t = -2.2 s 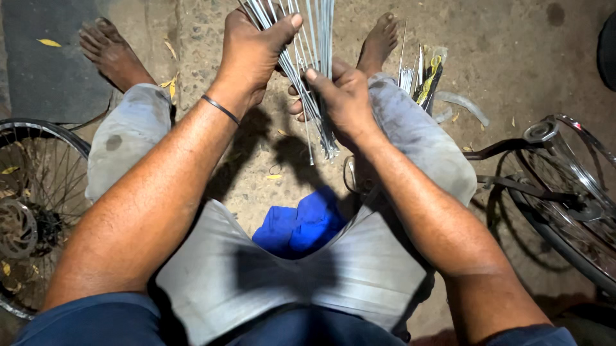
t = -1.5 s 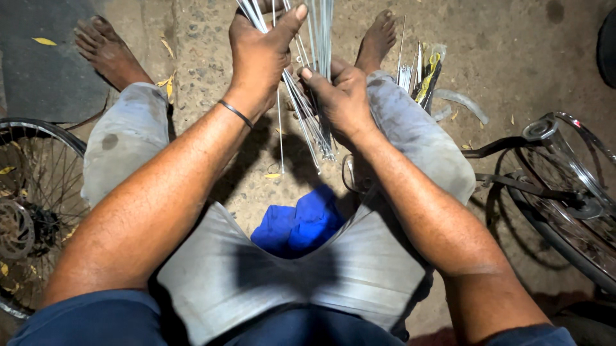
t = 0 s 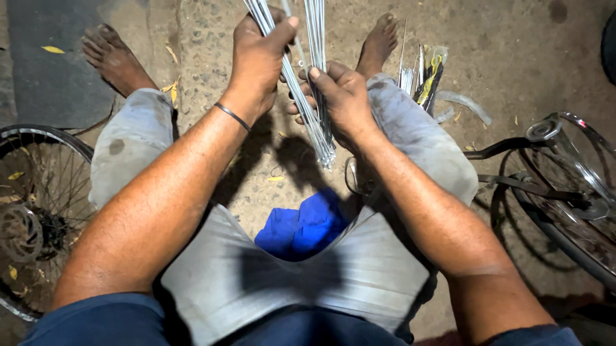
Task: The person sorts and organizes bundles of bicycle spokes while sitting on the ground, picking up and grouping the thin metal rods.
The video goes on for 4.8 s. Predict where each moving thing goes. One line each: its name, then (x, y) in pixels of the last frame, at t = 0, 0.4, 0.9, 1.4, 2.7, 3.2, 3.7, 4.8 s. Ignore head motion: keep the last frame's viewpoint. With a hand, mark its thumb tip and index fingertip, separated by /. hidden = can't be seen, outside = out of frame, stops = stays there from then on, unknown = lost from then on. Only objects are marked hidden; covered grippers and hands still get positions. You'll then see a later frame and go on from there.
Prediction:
left hand: (294, 18)/(285, 21) (302, 25)/(294, 27) (296, 21)/(288, 26) (298, 24)/(290, 26) (305, 28)/(295, 33) (298, 23)/(294, 27) (296, 19)/(291, 26) (298, 22)/(286, 34)
right hand: (314, 68)/(305, 75) (310, 74)/(301, 80) (313, 70)/(310, 81) (311, 71)/(306, 79) (312, 72)/(301, 80) (318, 67)/(305, 74) (317, 66)/(307, 73) (324, 60)/(316, 65)

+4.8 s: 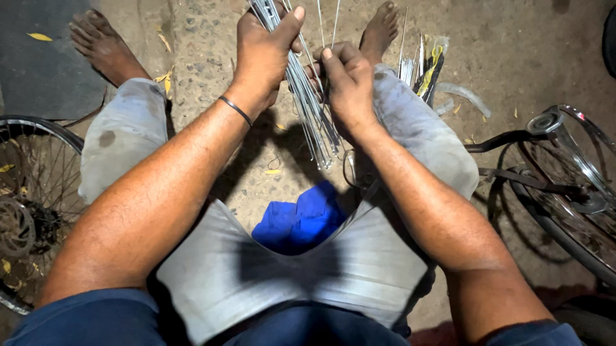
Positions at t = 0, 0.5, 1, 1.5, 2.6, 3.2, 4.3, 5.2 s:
bundle of silver bicycle spokes: (300, 77) (284, 25) (278, 12) (266, 18) (258, 13) (326, 46) (323, 54) (326, 63)
left hand: (301, 13)/(289, 25) (307, 11)/(290, 10) outside outside outside (312, 38)/(313, 43) (296, 28)/(298, 26) (284, 34)/(283, 19)
right hand: (326, 53)/(317, 58) (283, 83)/(287, 58) (296, 94)/(297, 96) (375, 55)/(321, 58) (321, 88)/(286, 112) (321, 64)/(312, 76) (306, 71)/(301, 61) (315, 67)/(310, 67)

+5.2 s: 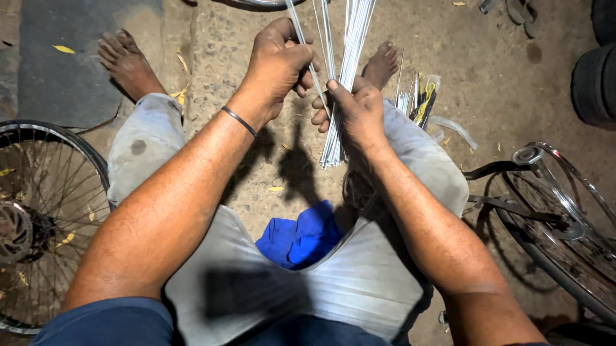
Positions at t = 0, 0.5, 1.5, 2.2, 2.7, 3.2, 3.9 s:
bundle of silver bicycle spokes: (345, 79) (343, 80) (341, 84) (335, 86) (337, 86) (331, 87) (327, 85)
left hand: (311, 51)/(311, 39) (322, 43)/(309, 49) (321, 41)/(313, 45) (325, 45)/(316, 49) (308, 38)/(310, 48) (322, 43)/(311, 53) (319, 43)/(312, 50)
right hand: (333, 82)/(327, 83) (331, 84)/(325, 82) (333, 84)/(328, 86) (326, 90)/(319, 89) (333, 85)/(325, 88) (329, 85)/(320, 90) (327, 88)/(315, 89)

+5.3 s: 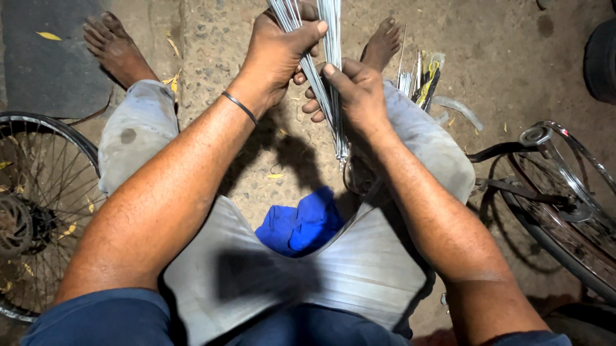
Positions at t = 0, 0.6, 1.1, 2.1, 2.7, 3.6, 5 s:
bundle of silver bicycle spokes: (322, 69) (321, 70) (320, 70) (317, 72) (316, 73) stops
left hand: (321, 26)/(315, 24) (318, 22)/(310, 27) (319, 23)/(310, 28) (306, 30)/(303, 32) (312, 24)/(304, 33) (318, 24)/(310, 32) (317, 24)/(308, 29)

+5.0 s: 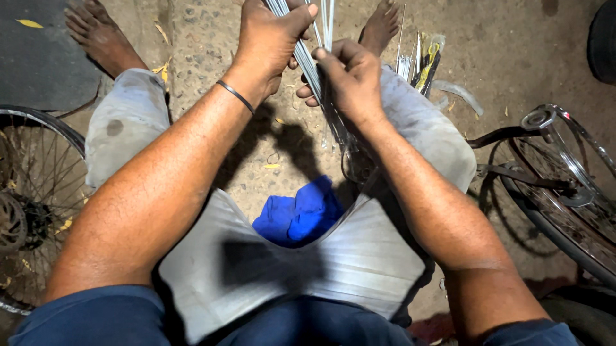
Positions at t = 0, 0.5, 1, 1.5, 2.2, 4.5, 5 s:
bundle of silver bicycle spokes: (308, 63) (308, 64) (308, 64) (309, 69) (310, 74) (197, 89) (210, 74)
left hand: (313, 8)/(303, 14) (315, 9)/(306, 17) (314, 12)/(303, 18) (312, 8)/(308, 20) (315, 11)/(307, 26) (181, 52)/(182, 58) unknown
right hand: (322, 51)/(319, 60) (326, 48)/(329, 53) (328, 50)/(331, 55) (325, 50)/(321, 56) (322, 51)/(309, 57) (335, 133)/(323, 139) (345, 110)/(330, 105)

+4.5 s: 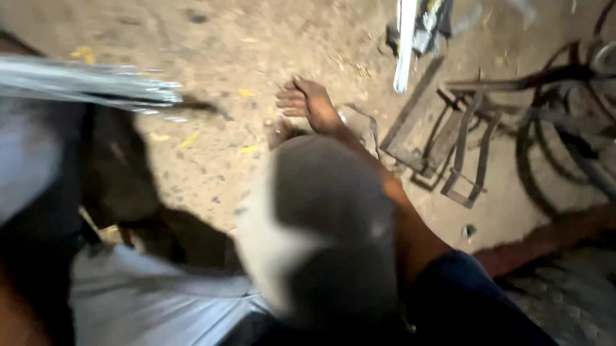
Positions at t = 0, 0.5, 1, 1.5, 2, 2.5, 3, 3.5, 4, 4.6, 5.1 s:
bundle of silver bicycle spokes: (67, 82) (69, 57) (71, 29) (204, 63) (232, 83) (258, 44) (238, 49) (241, 66) (251, 69) (252, 36) (243, 40)
small bunch of silver spokes: hidden hidden hidden hidden hidden hidden hidden (209, 66) (182, 68) (186, 35) (208, 47)
right hand: (300, 75)/(288, 85) (308, 38)/(287, 32) (303, 36)/(300, 30) (213, 68)/(210, 48) (214, 94)/(216, 90) (229, 50)/(222, 53) (230, 61)/(226, 70) (228, 65)/(222, 64) (248, 52)/(240, 61) (257, 49)/(260, 38) (228, 11)/(222, 5)

